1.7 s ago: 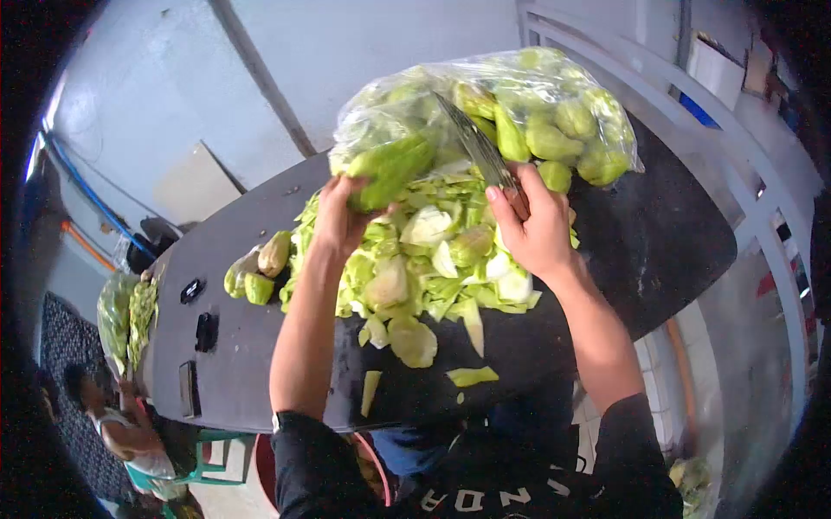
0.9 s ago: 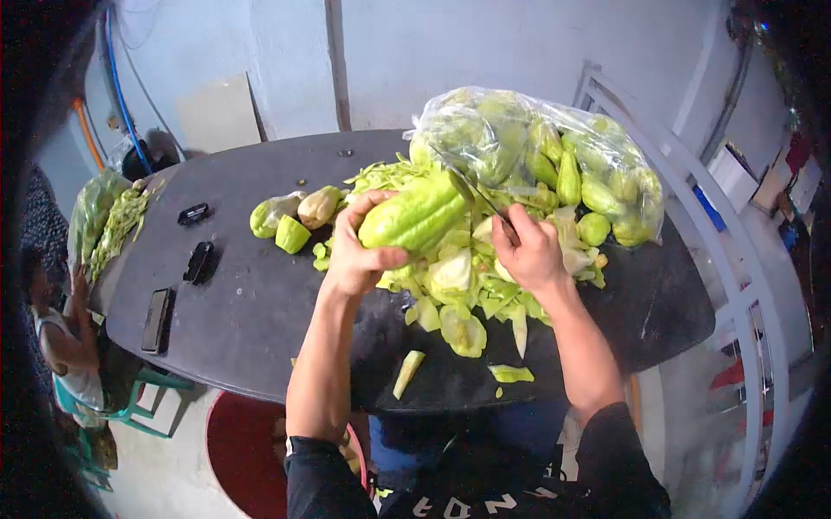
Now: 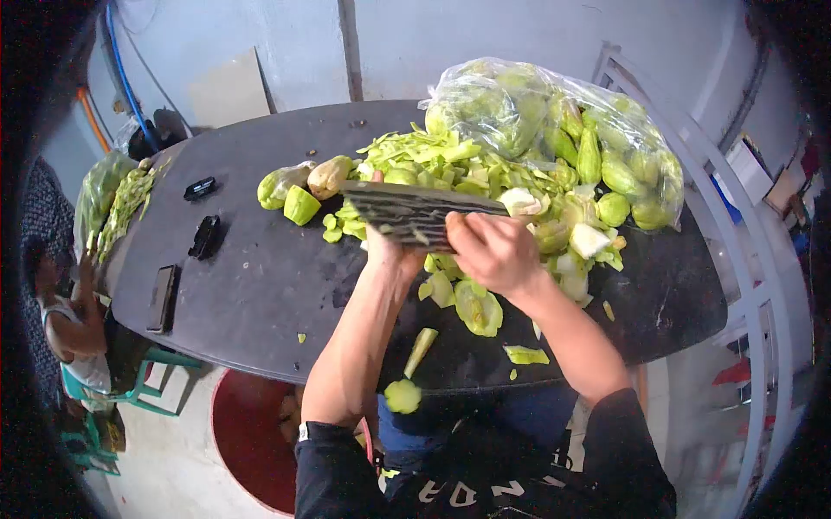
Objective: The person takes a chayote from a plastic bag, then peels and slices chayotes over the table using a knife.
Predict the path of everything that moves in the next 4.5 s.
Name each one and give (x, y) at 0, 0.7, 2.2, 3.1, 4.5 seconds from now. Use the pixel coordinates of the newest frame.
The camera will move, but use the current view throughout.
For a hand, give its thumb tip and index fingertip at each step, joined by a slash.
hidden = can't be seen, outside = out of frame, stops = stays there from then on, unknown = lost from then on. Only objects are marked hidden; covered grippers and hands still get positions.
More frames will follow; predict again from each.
large green chayote: (400, 186) (413, 191) (431, 176) (436, 209) (442, 212)
broad knife with striped dark blade: (418, 214) (439, 212) (457, 219) (515, 158) (482, 191)
left hand: (370, 177)/(413, 177) (365, 179)/(404, 167) (429, 197)/(432, 183) (406, 184)/(441, 184) (418, 180)/(450, 179)
right hand: (457, 236)/(456, 226) (477, 222)/(475, 218) (500, 241)/(498, 230) (534, 201)/(549, 196) (515, 219)/(521, 217)

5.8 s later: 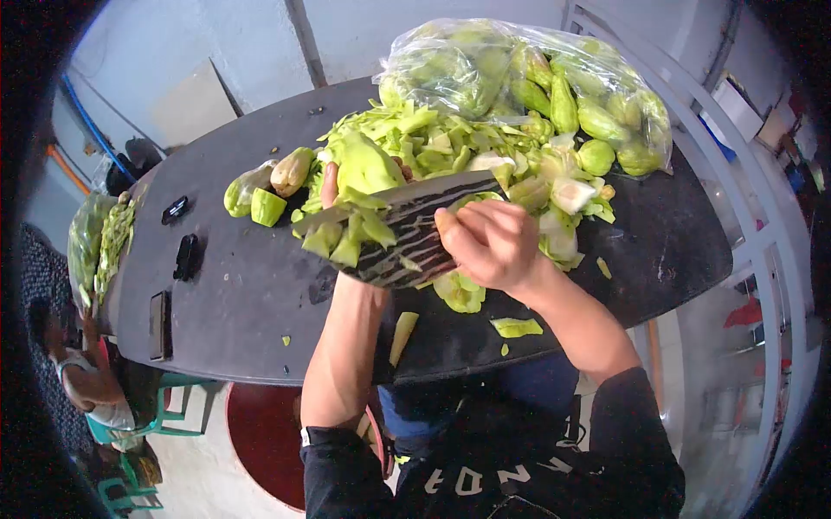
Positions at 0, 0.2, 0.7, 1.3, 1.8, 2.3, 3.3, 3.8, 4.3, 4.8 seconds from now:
large green chayote: (369, 179) (375, 180) (385, 198) (388, 194) (365, 189) (360, 180) (387, 208) (386, 173) (389, 167) (379, 193)
broad knife with striped dark blade: (403, 230) (400, 234) (422, 166) (441, 147) (391, 252) (412, 214) (422, 176) (407, 236) (414, 214) (458, 139)
left hand: (321, 169)/(370, 151) (328, 172)/(380, 155) (337, 173)/(389, 151) (343, 172)/(399, 152) (317, 180)/(371, 156) (309, 185)/(358, 157) (341, 185)/(391, 158) (338, 183)/(391, 154) (333, 188)/(377, 170) (333, 176)/(384, 144)
right hand: (447, 228)/(447, 220) (448, 230)/(445, 220) (463, 197)/(475, 194) (470, 182)/(482, 169) (438, 248)/(438, 239) (456, 217)/(456, 210) (466, 194)/(473, 192) (458, 237)/(456, 222) (464, 216)/(478, 219) (492, 170)/(499, 158)

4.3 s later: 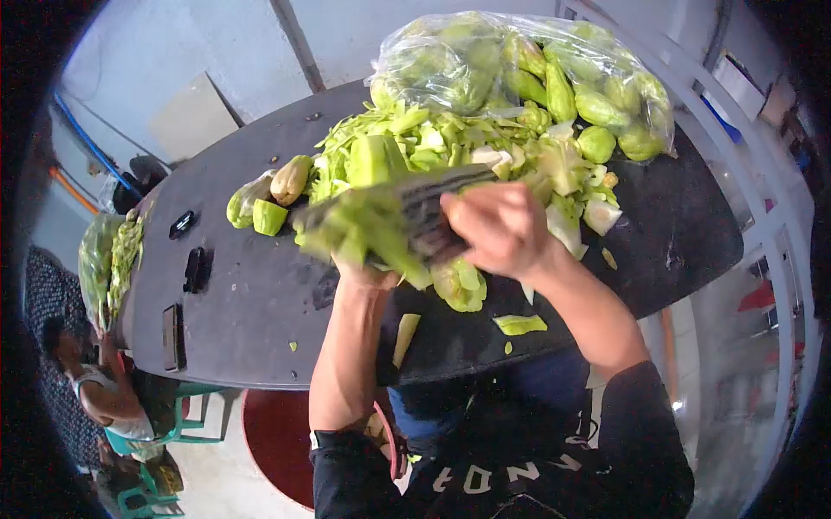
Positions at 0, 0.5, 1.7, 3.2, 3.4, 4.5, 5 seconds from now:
large green chayote: (377, 171) (367, 199) (359, 187) (361, 184) (364, 190) (374, 183) (372, 185)
broad knife with striped dark blade: (403, 218) (448, 137) (390, 233) (398, 203) (376, 251) (382, 249) (399, 205)
left hand: (322, 198)/(367, 175) (319, 186)/(369, 149) (311, 182)/(356, 158) (316, 181)/(358, 154) (320, 185)/(373, 159) (328, 187)/(381, 155) (326, 196)/(364, 169)
right hand: (454, 216)/(467, 219) (485, 166)/(490, 153) (440, 235)/(436, 224) (451, 211)/(455, 206) (427, 252)/(424, 240) (442, 243)/(444, 238) (452, 207)/(456, 206)

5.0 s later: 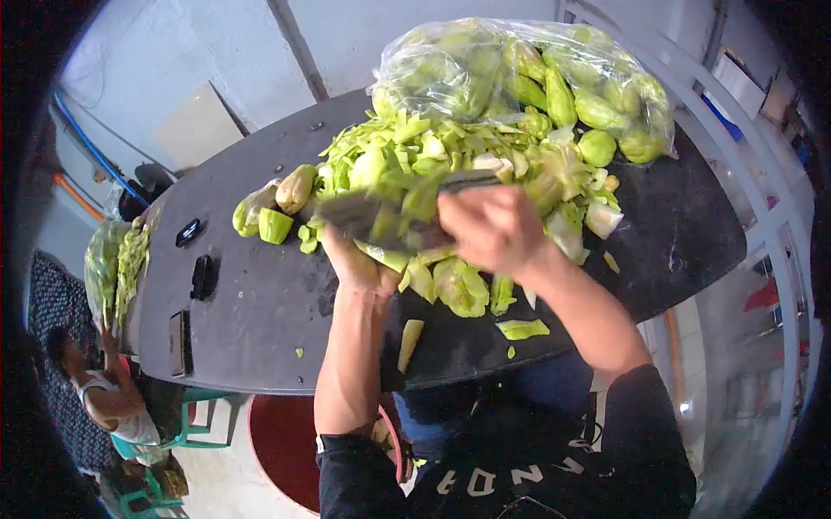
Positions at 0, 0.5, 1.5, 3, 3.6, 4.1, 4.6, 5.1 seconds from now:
large green chayote: (374, 195) (356, 195) (362, 214) (369, 200) (363, 213) (375, 217) (355, 207) (359, 198)
broad knife with striped dark blade: (400, 214) (400, 216) (406, 194) (373, 272) (408, 190) (419, 169) (414, 171) (390, 241)
left hand: (330, 205)/(366, 179) (321, 190)/(355, 165) (319, 193)/(359, 161) (327, 191)/(373, 168) (321, 196)/(361, 165) (334, 192)/(378, 171) (307, 192)/(346, 169) (317, 192)/(363, 164)
right hand: (452, 215)/(456, 214) (447, 219)/(447, 214) (455, 209)/(464, 205) (428, 261)/(429, 252) (451, 210)/(458, 204) (471, 184)/(471, 180) (472, 193)/(475, 180) (441, 237)/(439, 225)

